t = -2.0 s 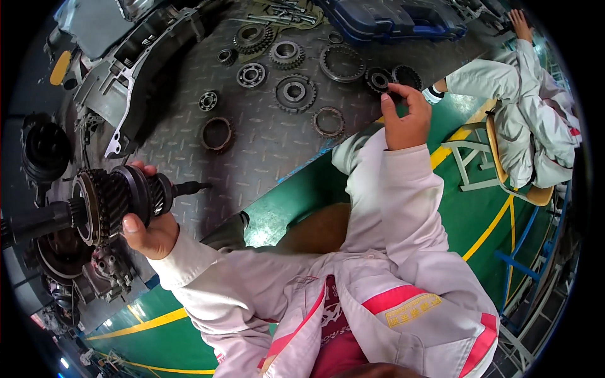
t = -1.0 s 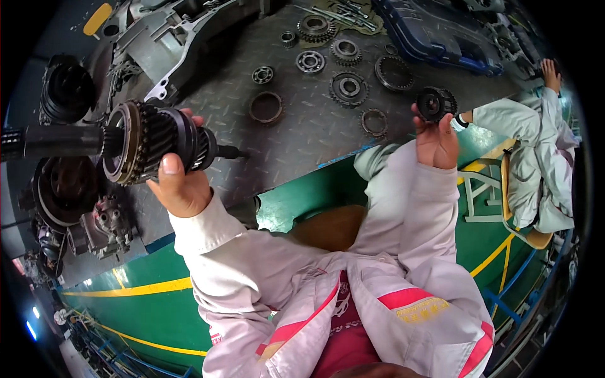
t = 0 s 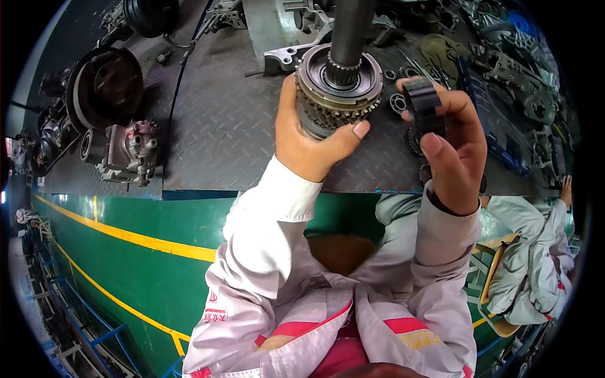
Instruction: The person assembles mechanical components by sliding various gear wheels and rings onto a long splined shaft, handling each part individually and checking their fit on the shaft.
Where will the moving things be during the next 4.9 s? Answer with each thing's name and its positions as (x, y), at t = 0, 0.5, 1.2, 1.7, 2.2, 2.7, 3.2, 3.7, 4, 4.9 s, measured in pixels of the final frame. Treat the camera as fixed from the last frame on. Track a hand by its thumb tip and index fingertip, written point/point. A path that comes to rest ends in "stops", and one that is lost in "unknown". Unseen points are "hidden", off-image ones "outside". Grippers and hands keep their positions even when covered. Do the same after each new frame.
long splined shaft with gears: (340, 80) (369, 97) (330, 84) (304, 79) (304, 79) (302, 78) (310, 79) stops
smaller toothed synchronizer hub: (424, 107) (434, 102) (418, 117) (385, 168) (389, 165) stops
larger toothed synchronizer hub: (415, 140) (415, 140) (415, 140) (415, 140) (415, 139) (427, 135) (429, 144) (440, 150) (439, 148) (424, 159)
left hand: (370, 127)/(327, 65) (384, 145)/(342, 73) (367, 128)/(321, 69) (340, 119)/(307, 67) (342, 121)/(307, 67) (340, 120)/(304, 67) (348, 121)/(312, 66) stops
right hand: (436, 137)/(427, 101) (484, 98)/(424, 80) (393, 144)/(450, 93) (375, 178)/(393, 153) (407, 155)/(420, 139) (445, 140)/(431, 133) (453, 150)/(440, 136) (453, 159)/(442, 137) (450, 160)/(442, 140) (426, 167)/(434, 164)

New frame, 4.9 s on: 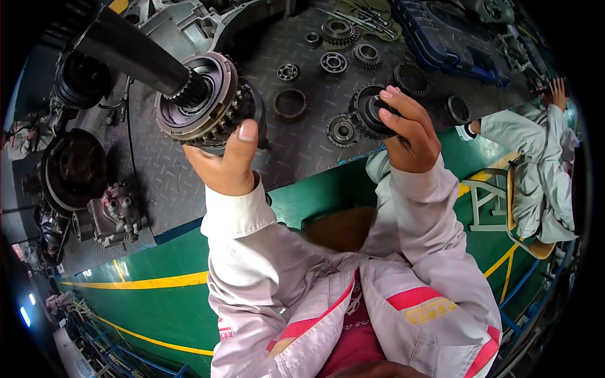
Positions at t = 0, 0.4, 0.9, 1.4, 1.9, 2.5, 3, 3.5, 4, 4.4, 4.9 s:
long splined shaft with gears: (199, 96) (202, 99) (231, 82) (243, 79) (230, 78) (245, 79) (231, 77) (227, 85) (223, 85) (237, 89) (211, 116)
larger toothed synchronizer hub: (375, 111) (373, 113) (363, 125) (354, 132) hidden hidden (135, 100) (181, 83) (182, 83) (236, 52) (193, 86)
left hand: (249, 120)/(205, 80) (251, 125)/(205, 83) (275, 114)/(212, 71) (279, 115)/(224, 73) (273, 108)/(220, 71) (282, 114)/(228, 71) (271, 105)/(214, 70) (271, 104)/(211, 68) (268, 102)/(199, 55) (286, 100)/(207, 63) (243, 104)/(204, 74)
right hand: (381, 118)/(385, 113) (380, 123)/(388, 109) (368, 123)/(364, 101) (351, 149)/(351, 99) unknown

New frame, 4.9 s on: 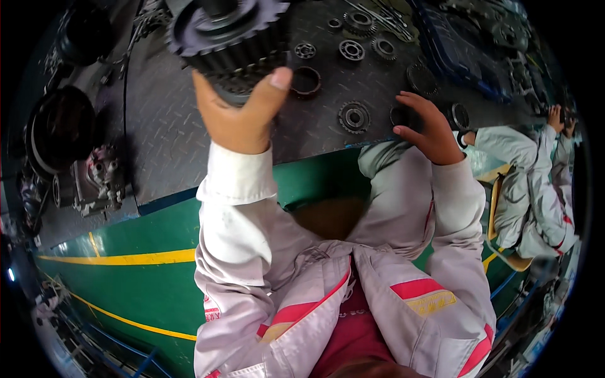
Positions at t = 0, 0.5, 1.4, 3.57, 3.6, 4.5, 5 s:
long splined shaft with gears: (238, 71) (235, 69) (223, 62) (297, 72) (295, 72) (281, 76) (287, 45)
larger toothed synchronizer hub: (230, 33) (212, 36) (192, 42) (318, 44) (316, 44) (285, 42) (292, 28)
smaller internally toothed sleeve ring: (458, 116) (458, 116) (458, 116) (131, 36) (133, 38) outside (362, 53)
left hand: (280, 63)/(238, 28) (268, 72)/(237, 36) (249, 79)/(220, 44) (337, 101)/(290, 44) (337, 101)/(290, 43) (327, 97)/(256, 39) (327, 80)/(267, 27)
right hand: (403, 128)/(403, 98) (391, 110)/(390, 85) (417, 96)/(424, 83) (274, 101)/outside (269, 101)/outside unknown

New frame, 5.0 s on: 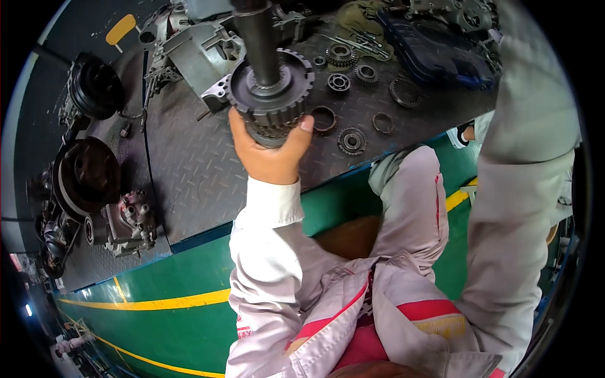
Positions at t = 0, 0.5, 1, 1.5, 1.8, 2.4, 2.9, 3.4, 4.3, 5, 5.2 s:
long splined shaft with gears: (269, 99) (240, 121) (237, 126) (236, 121) (248, 119) (270, 116) (285, 95) (288, 104) (279, 122) stops
larger toothed synchronizer hub: (270, 85) (219, 109) (212, 115) (228, 103) (241, 99) (265, 93) (284, 82) (292, 83) (294, 87) (308, 85) (307, 84)
smaller internally toothed sleeve ring: (325, 88) (353, 98) (353, 103) (353, 103) (353, 103) (353, 103) hidden hidden hidden hidden hidden
larger internally toothed sleeve ring: (405, 92) (405, 92) (397, 89) (421, 76) (399, 75) hidden (146, 125) (137, 156) (154, 150) (179, 136) (169, 139)
left hand: (304, 119)/(252, 87) (266, 132)/(229, 105) (264, 135)/(226, 105) (275, 124)/(225, 100) (286, 125)/(233, 97) (300, 125)/(244, 94) (309, 125)/(263, 91) (315, 129)/(268, 90) (316, 136)/(259, 93) (320, 141)/(265, 98) (318, 141)/(263, 98)

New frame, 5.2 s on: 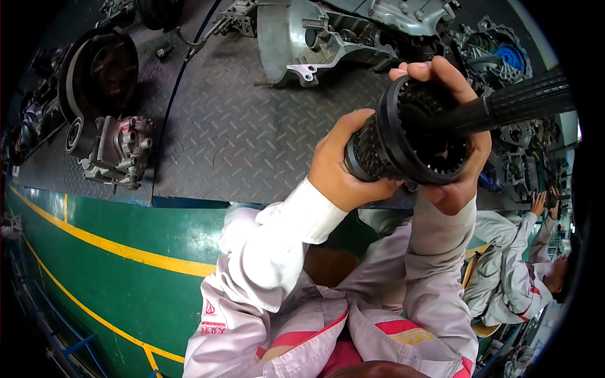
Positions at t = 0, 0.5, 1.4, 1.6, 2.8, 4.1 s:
long splined shaft with gears: (378, 146) (378, 149) (370, 146) (366, 146) (352, 122) (354, 97)
larger toothed synchronizer hub: (419, 132) (419, 135) (408, 131) (404, 128) (366, 132) (367, 102)
larger internally toothed sleeve ring: (424, 130) (423, 133) (415, 130) (408, 128) (366, 132) (366, 105)
left hand: (396, 181)/(374, 115) (397, 182)/(377, 116) (391, 178)/(369, 108) (388, 173)/(369, 108) (382, 148)/(373, 114) (390, 149)/(342, 97)
right hand: (436, 223)/(434, 57) (420, 219)/(441, 66) (412, 213)/(425, 65) (418, 206)/(424, 56) (381, 182)/(383, 85) (385, 160)/(401, 86)

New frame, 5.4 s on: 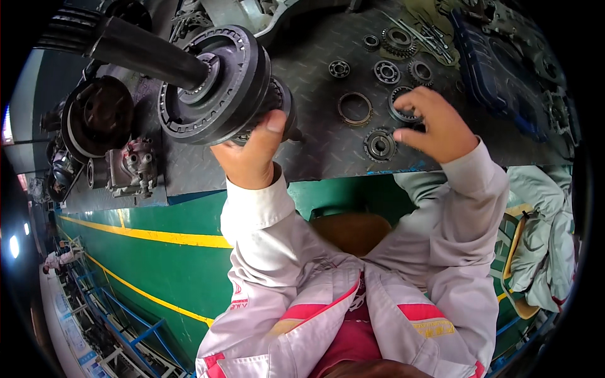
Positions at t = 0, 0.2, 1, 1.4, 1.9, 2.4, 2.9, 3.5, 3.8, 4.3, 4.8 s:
long splined shaft with gears: (208, 77) (215, 81) (208, 107) (222, 122) (234, 125) (220, 117) (236, 105) (213, 98) (195, 107) (196, 110) (199, 114)
larger toothed synchronizer hub: (205, 82) (218, 85) (210, 108) (170, 118) (178, 117) (205, 116) (242, 111) (219, 103) (196, 110) (182, 108) (177, 112)
larger internally toothed sleeve ring: (214, 85) (222, 88) (218, 109) (187, 119) (193, 119) (217, 117) (244, 112) (222, 104) (203, 111) (195, 111) (190, 113)
left hand: (278, 114)/(228, 69) (282, 118)/(248, 73) (291, 130)/(236, 77) (267, 139)/(210, 77) (271, 147)/(217, 75) (303, 142)/(231, 70) (308, 150)/(249, 81) (287, 134)/(237, 80) (267, 138)/(225, 78) (261, 137)/(221, 75) (258, 137)/(222, 76)
right hand: (403, 137)/(402, 109) (381, 171)/(377, 129) (418, 101)/(416, 80) (440, 91)/(438, 72) (461, 71)/(465, 66) (466, 78)/(469, 69) (447, 92)/(453, 80) (453, 102)/(450, 83) (452, 90)/(450, 74) (452, 93)/(451, 77) (449, 88)/(450, 74)

